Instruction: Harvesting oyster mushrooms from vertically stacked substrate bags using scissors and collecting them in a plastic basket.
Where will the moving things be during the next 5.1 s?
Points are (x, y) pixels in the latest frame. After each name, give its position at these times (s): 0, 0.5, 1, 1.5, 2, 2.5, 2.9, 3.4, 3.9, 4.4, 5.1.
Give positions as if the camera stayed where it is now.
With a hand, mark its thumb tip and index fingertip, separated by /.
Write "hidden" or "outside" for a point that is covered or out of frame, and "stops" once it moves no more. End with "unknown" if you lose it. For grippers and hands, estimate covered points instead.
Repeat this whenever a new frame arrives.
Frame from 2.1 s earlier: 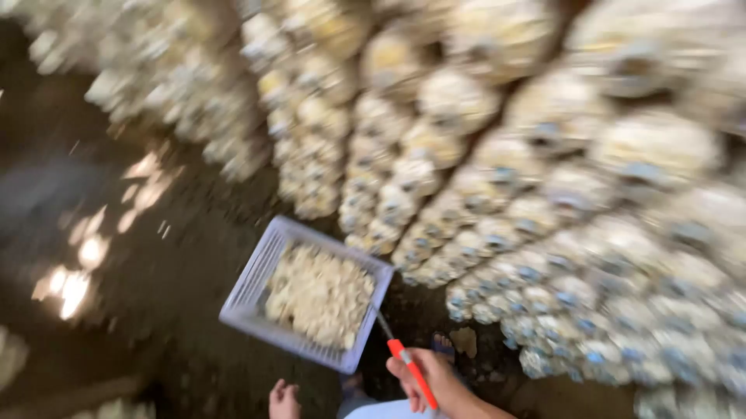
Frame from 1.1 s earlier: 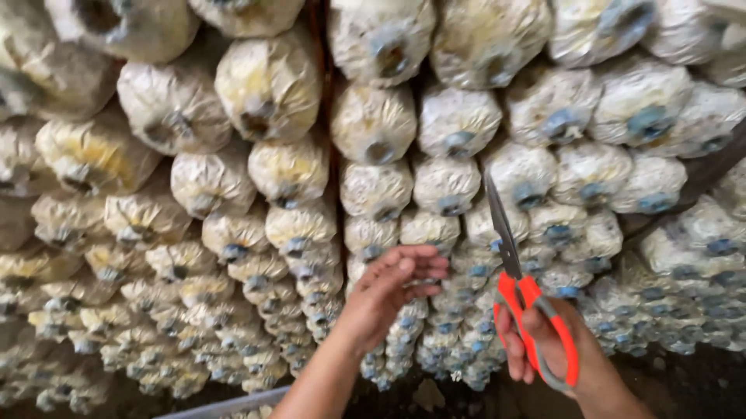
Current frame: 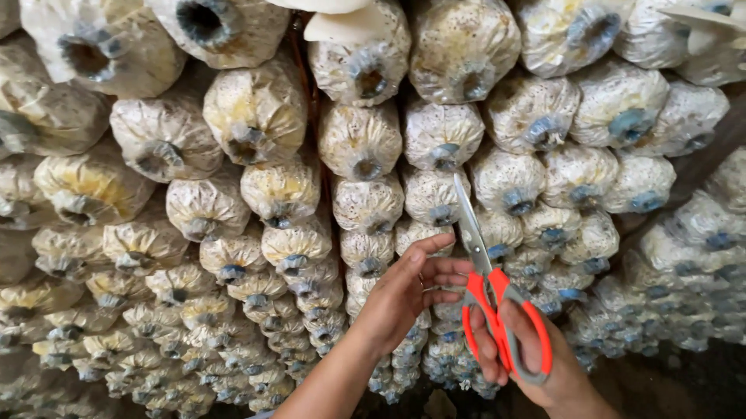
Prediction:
orange and grey scissors: (486, 279) (493, 280) (471, 306) (430, 304) (454, 273) (425, 301) (424, 298) (453, 233) (469, 270) (533, 245) (470, 265)
mushroom stem scraps: hidden hidden hidden hidden hidden hidden hidden hidden (385, 268) (444, 239) hidden
left hand: (421, 250)/(454, 239) (448, 259)/(475, 262) (421, 279)/(434, 270) (374, 251)/(394, 238) (354, 229)/(386, 236) (361, 232)/(387, 236) (361, 233)/(384, 236) (354, 230)/(390, 232) (351, 236)/(388, 234) (424, 193)/(471, 198) (431, 165)/(451, 174)
right hand: (506, 300)/(471, 324) (512, 304)/(474, 321) (493, 326)/(462, 353) (437, 327)/(427, 347) (468, 310)/(474, 291) (425, 333)/(439, 343) (430, 328)/(441, 321) (476, 250)/(505, 273) (495, 298)/(515, 315) (552, 291)/(555, 297) (489, 281)/(456, 310)

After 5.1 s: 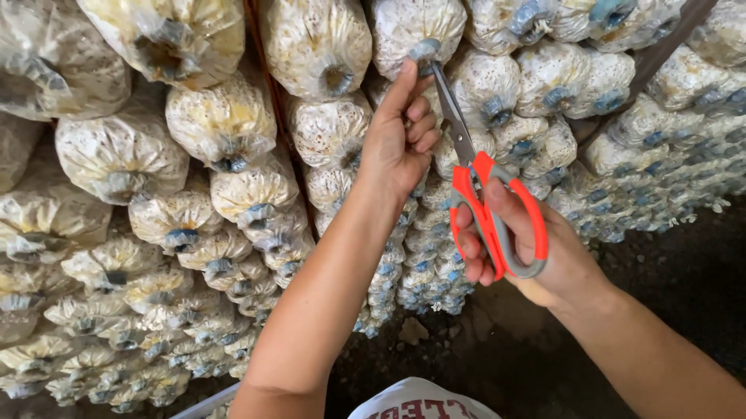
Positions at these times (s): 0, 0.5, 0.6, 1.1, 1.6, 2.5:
orange and grey scissors: (471, 172) (464, 166) (467, 162) (472, 157) (500, 151) (536, 136)
left hand: (411, 65)/(429, 79) (412, 63)/(423, 85) (412, 63)/(422, 86) (414, 68)/(416, 92) (401, 70)/(434, 77) (399, 72)/(435, 73)
right hand: (496, 183)/(458, 224) (495, 175)/(451, 225) (496, 172)/(454, 224) (500, 169)/(453, 217) (508, 180)/(508, 193) (576, 168)/(565, 184)

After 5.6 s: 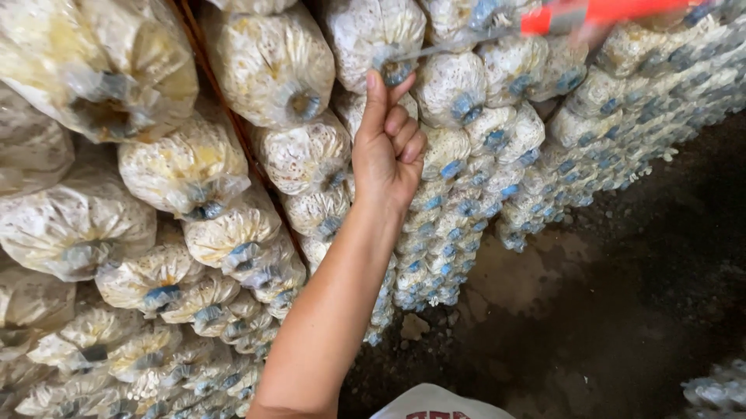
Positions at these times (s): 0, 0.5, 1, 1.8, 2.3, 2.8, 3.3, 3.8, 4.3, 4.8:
orange and grey scissors: (536, 22) (511, 61) outside (501, 145) (466, 172) (460, 154) (524, 71) (496, 97) (514, 98) (491, 159)
left hand: (371, 81)/(411, 76) (376, 79)/(416, 73) (382, 70)/(424, 69) (376, 80)/(416, 68) (388, 69)/(407, 76) (388, 69)/(406, 74) (381, 73)/(405, 74) (385, 74)/(410, 72) (379, 76)/(406, 83) (378, 77)/(416, 66)
right hand: (581, 66)/(589, 76) (543, 93)/(596, 68) outside (518, 189)/(523, 194) (459, 205)/(462, 232) (452, 187)/(454, 207) (555, 100)/(570, 107) (546, 91)/(535, 136) (547, 119)/(532, 126) (498, 196)/(497, 213)

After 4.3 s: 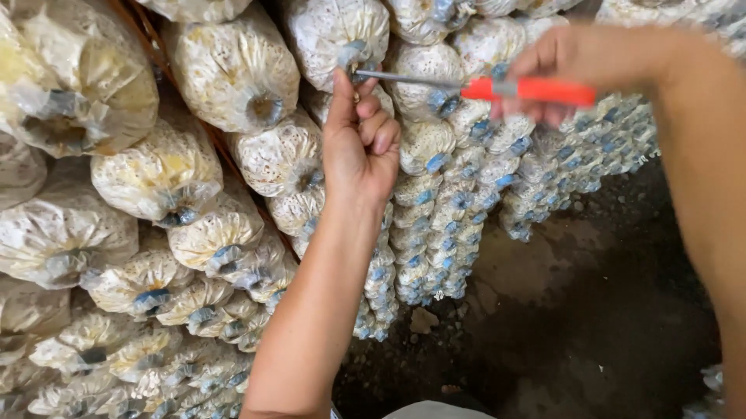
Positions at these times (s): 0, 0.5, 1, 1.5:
orange and grey scissors: (480, 90) (453, 155) (456, 114) (499, 86)
left hand: (338, 77)/(367, 82) (337, 77)/(378, 64) (336, 77)/(372, 78) (338, 93)/(378, 76)
right hand: (515, 109)/(500, 117) (461, 191)/(463, 208) (475, 141)/(477, 151) (530, 104)/(547, 89)

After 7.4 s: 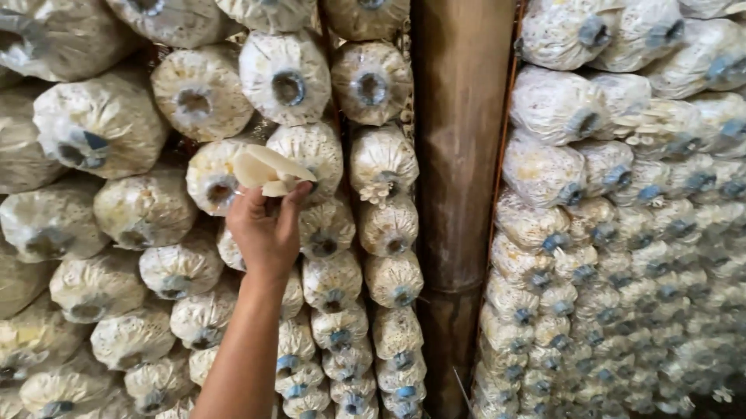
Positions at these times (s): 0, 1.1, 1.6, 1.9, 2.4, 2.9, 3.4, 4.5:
small oyster mushroom cluster: (272, 170) (291, 363) outside outside outside outside outside outside
left hand: (305, 183)/(291, 190) (278, 393)/(296, 393) outside outside outside outside outside outside

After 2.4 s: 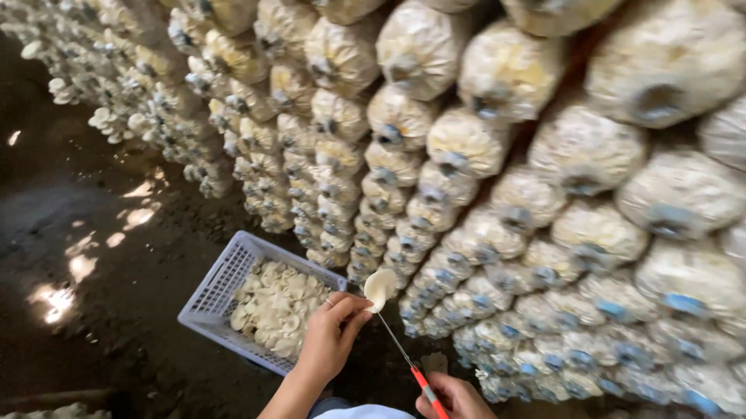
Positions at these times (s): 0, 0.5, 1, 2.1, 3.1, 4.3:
orange and grey scissors: (417, 374) (321, 348) (300, 335) (293, 334) (425, 352) (283, 313)
small oyster mushroom cluster: (379, 287) (278, 304) (268, 299) (258, 291) (376, 292) (275, 289)
left hand: (368, 312)/(372, 305) (284, 313)/(283, 311) (269, 308)/(269, 308) (242, 298)/(246, 301) (362, 315)/(363, 314) (262, 289)/(264, 295)
right hand: (414, 397)/(427, 402) (314, 360)/(338, 369) (292, 346)/(319, 351) (287, 343)/(307, 353) (429, 341)/(414, 371) (268, 327)/(294, 332)

